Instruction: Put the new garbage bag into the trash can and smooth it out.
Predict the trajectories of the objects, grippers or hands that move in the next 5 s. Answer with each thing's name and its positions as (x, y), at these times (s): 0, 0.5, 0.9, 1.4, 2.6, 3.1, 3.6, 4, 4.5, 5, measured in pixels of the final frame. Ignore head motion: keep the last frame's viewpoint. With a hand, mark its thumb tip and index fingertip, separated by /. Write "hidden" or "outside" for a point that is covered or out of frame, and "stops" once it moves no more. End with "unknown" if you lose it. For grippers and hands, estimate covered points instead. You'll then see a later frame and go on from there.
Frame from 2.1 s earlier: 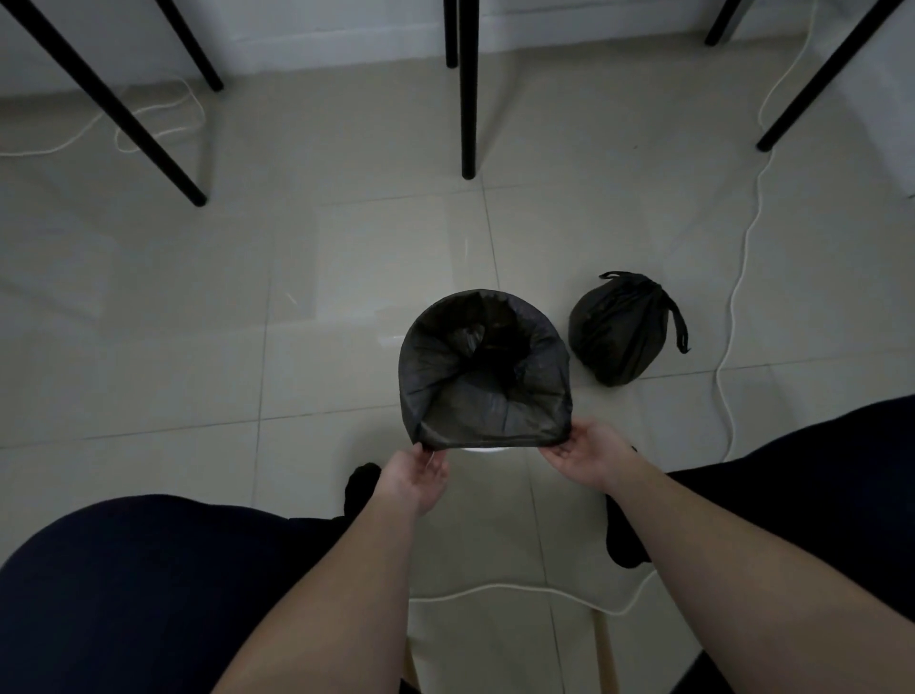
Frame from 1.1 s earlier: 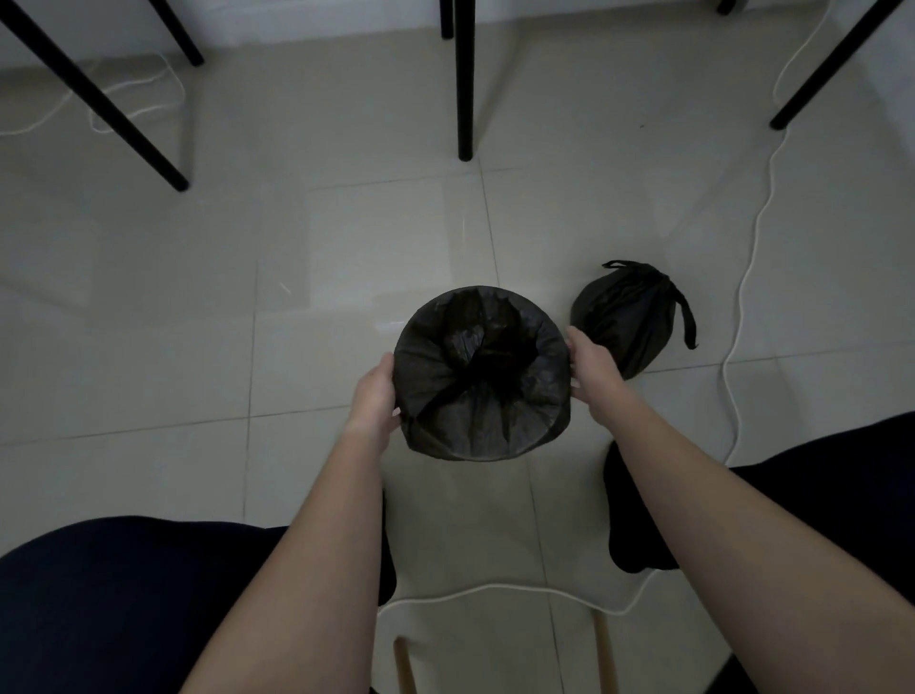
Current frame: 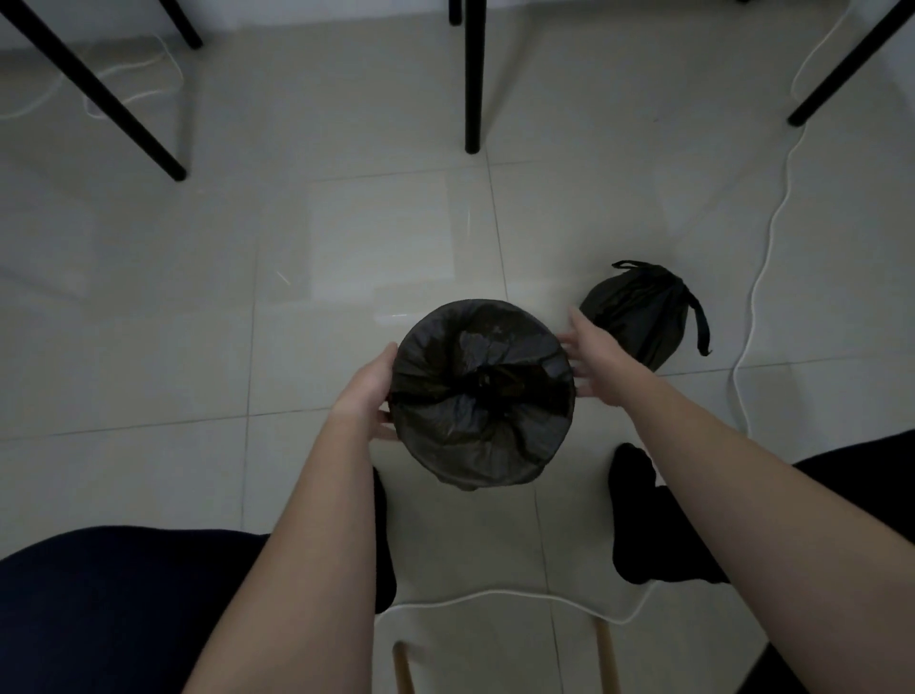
left hand: (396, 350)/(417, 379) (379, 341)/(403, 356) (367, 348)/(387, 358) (367, 364)/(380, 374) (474, 450)/(441, 364) (441, 391)/(434, 362) (436, 438)/(431, 396) (467, 431)/(460, 400) (457, 441)/(450, 410) (449, 453)/(442, 412)
right hand: (571, 311)/(543, 341) (572, 338)/(556, 378) (578, 346)/(557, 385) (582, 340)/(570, 372) (503, 426)/(523, 379) (526, 416)/(542, 424) (540, 402)/(538, 370) (513, 418)/(485, 392) (526, 408)/(532, 402) (520, 401)/(516, 375)

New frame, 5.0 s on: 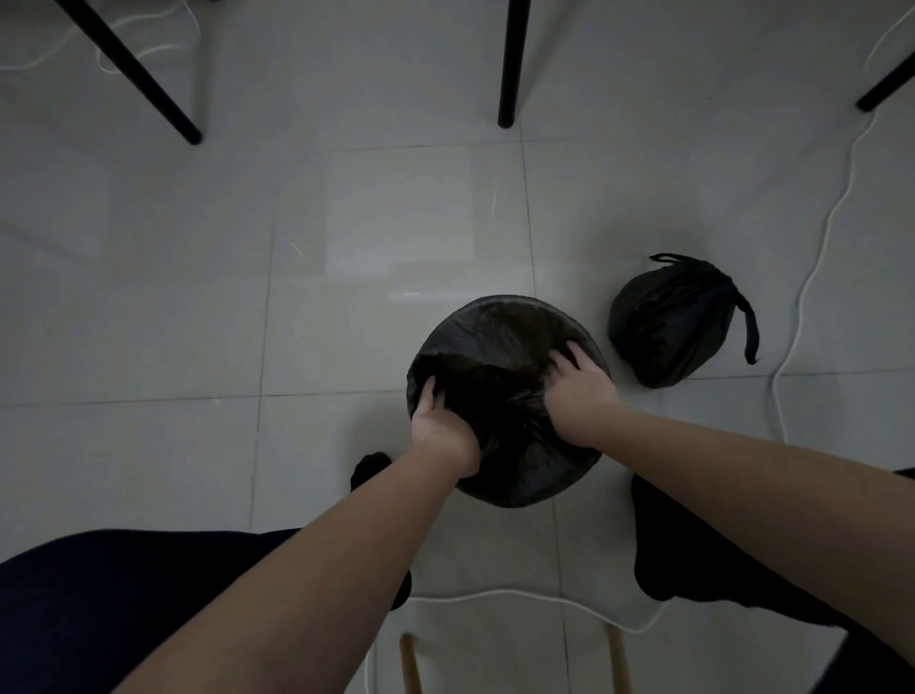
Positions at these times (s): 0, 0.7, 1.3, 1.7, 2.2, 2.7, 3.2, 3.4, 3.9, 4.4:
black garbage bag liner: (508, 399) (510, 411) (515, 428) (519, 438) (503, 439) (504, 430) (494, 416) (496, 415) stops
small round trash can: (508, 403) (508, 403) (516, 431) (520, 442) (504, 442) (505, 433) (495, 419) (497, 418) stops
left hand: (472, 454)/(465, 409) (474, 442)/(469, 426) (431, 323)/(469, 365) (427, 335)/(443, 388) (417, 330)/(429, 378) (394, 340)/(428, 380) (378, 356)/(416, 388) (385, 356)/(418, 396) (390, 362)/(448, 396) (406, 352)/(417, 410)
right hand: (551, 403)/(546, 374) (550, 423)/(570, 429) (578, 321)/(553, 366) (573, 322)/(566, 354) (573, 331)/(553, 362) (588, 346)/(553, 388) (591, 345)/(556, 378) (615, 332)/(580, 365) (598, 342)/(553, 380) (599, 326)/(568, 362)

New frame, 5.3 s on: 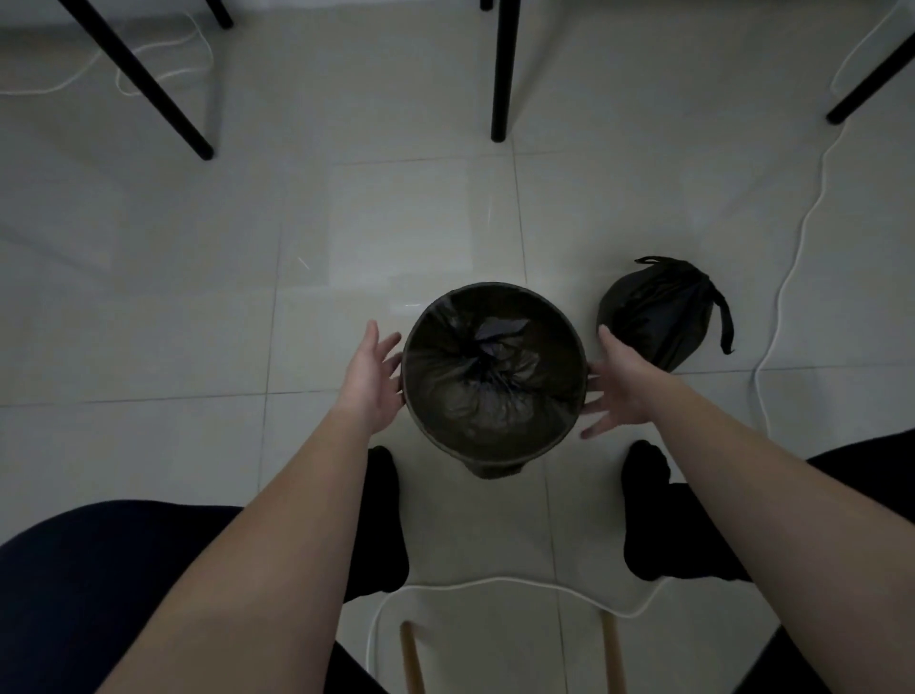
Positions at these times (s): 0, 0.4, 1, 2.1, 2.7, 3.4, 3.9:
left hand: (378, 321)/(407, 341) (380, 326)/(429, 362) (388, 317)/(424, 363) (399, 313)/(439, 362) (389, 321)/(430, 358) (392, 322)/(413, 364) (396, 307)/(433, 356)
right hand: (596, 326)/(566, 371) (582, 314)/(538, 352) (583, 305)/(542, 352) (595, 316)/(551, 368) (588, 336)/(558, 388) (580, 302)/(555, 352) (571, 300)/(525, 361)

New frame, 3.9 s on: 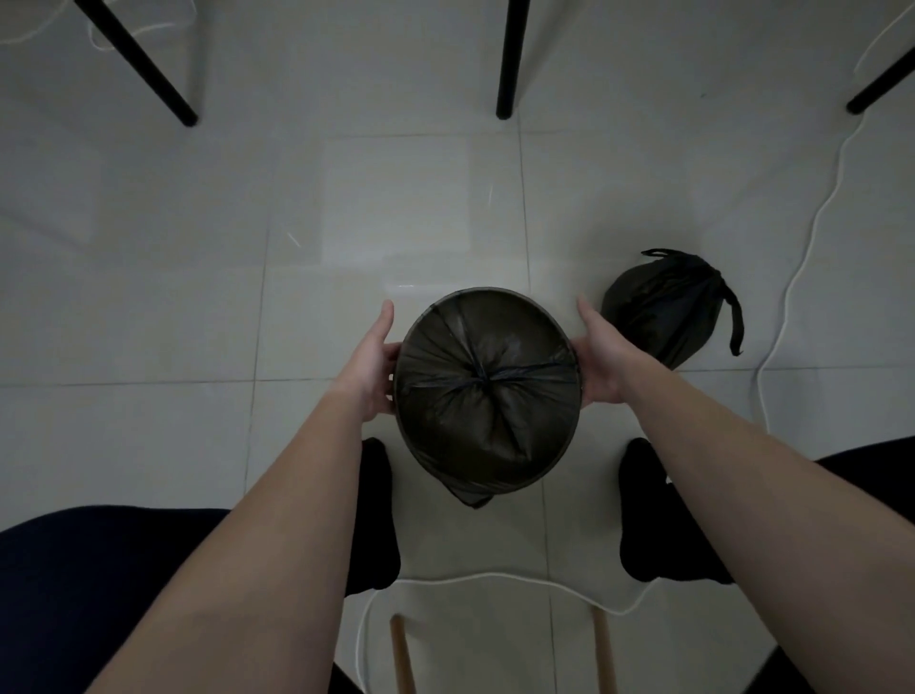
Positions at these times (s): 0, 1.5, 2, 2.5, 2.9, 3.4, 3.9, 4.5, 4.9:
left hand: (394, 299)/(432, 352) (404, 322)/(445, 357) (409, 324)/(452, 356) (486, 403)/(477, 361) (481, 412)/(462, 369) (484, 420)/(469, 382) (480, 430)/(461, 397) (483, 420)/(469, 406) (459, 394)/(449, 367)
right hand: (580, 297)/(528, 359) (588, 314)/(554, 353) (584, 316)/(546, 358) (533, 408)/(528, 370) (521, 418)/(529, 376) (527, 422)/(534, 386) (530, 418)/(534, 413) (530, 398)/(533, 390) (541, 396)/(556, 395)

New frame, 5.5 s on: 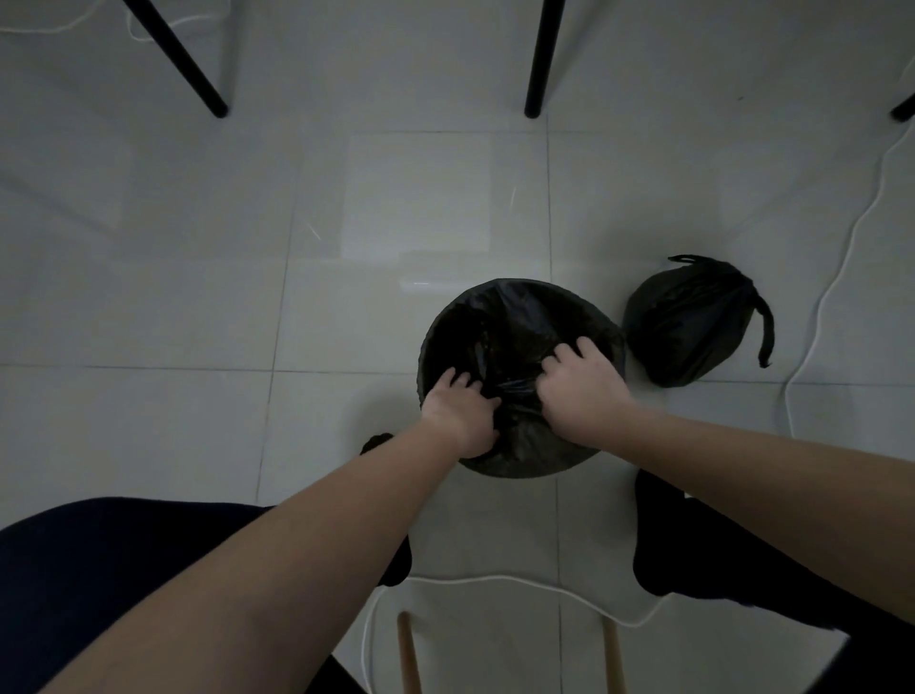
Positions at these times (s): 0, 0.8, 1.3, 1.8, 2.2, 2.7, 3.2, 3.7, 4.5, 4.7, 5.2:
black garbage bag liner: (519, 378) (529, 382) (539, 388) (534, 383) (537, 385) (536, 388) (535, 390) (533, 389) (530, 393) (529, 393) (523, 411)
small round trash can: (519, 381) (528, 384) (539, 391) (535, 389) (535, 389) (535, 389) (535, 389) (535, 389) (531, 394) (531, 394) (526, 413)
left hand: (499, 427)/(498, 391) (496, 440)/(482, 402) (521, 440)/(497, 429) (512, 445)/(489, 422) (497, 419)/(491, 398) (494, 412)/(488, 390) (493, 443)/(477, 410) (483, 427)/(469, 401) (430, 334)/(458, 373) (428, 313)/(447, 334) (444, 325)/(464, 360)
right hand: (549, 401)/(558, 392) (558, 418)/(560, 396) (551, 415)/(542, 389) (553, 402)/(552, 386) (552, 411)/(560, 410) (565, 418)/(572, 413) (569, 419)/(570, 398) (575, 416)/(574, 402) (630, 314)/(585, 345) (647, 326)/(621, 354) (620, 338)/(596, 378)

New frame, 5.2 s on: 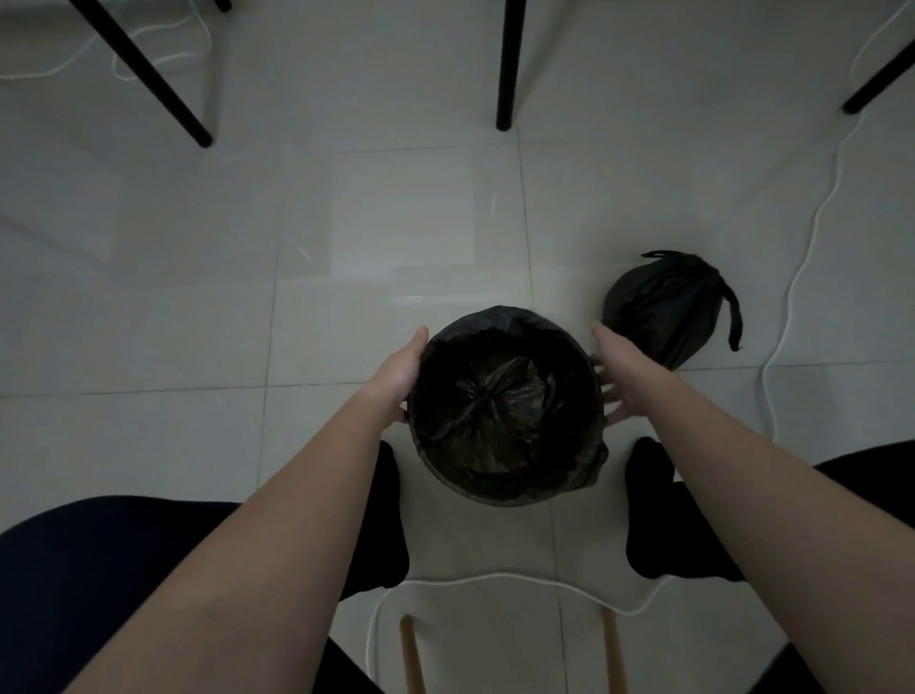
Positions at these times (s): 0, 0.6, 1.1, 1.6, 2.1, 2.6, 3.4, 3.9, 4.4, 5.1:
black garbage bag liner: (506, 405) (500, 397) (501, 378) (501, 377) (511, 381) (509, 386) (509, 388) (527, 378) (534, 386) (535, 394)
small round trash can: (506, 405) (499, 398) (506, 379) (506, 379) (506, 379) (506, 379) (506, 379) (527, 376) (533, 384) (535, 392)
left hand: (424, 326)/(446, 360) (405, 344)/(434, 370) (380, 323)/(402, 333) (478, 406)/(469, 383) (494, 404)/(482, 373) (501, 421)/(475, 381) (514, 448)/(486, 415) (470, 408)/(459, 384) (491, 435)/(473, 404) (496, 434)/(483, 413)
right hand: (591, 329)/(573, 369) (591, 350)/(561, 382) (628, 355)/(616, 367) (508, 425)/(513, 392) (540, 421)/(549, 404) (546, 426)/(554, 408) (554, 423)/(555, 415) (572, 420)/(573, 392) (553, 439)/(568, 434) (569, 421)/(567, 403)

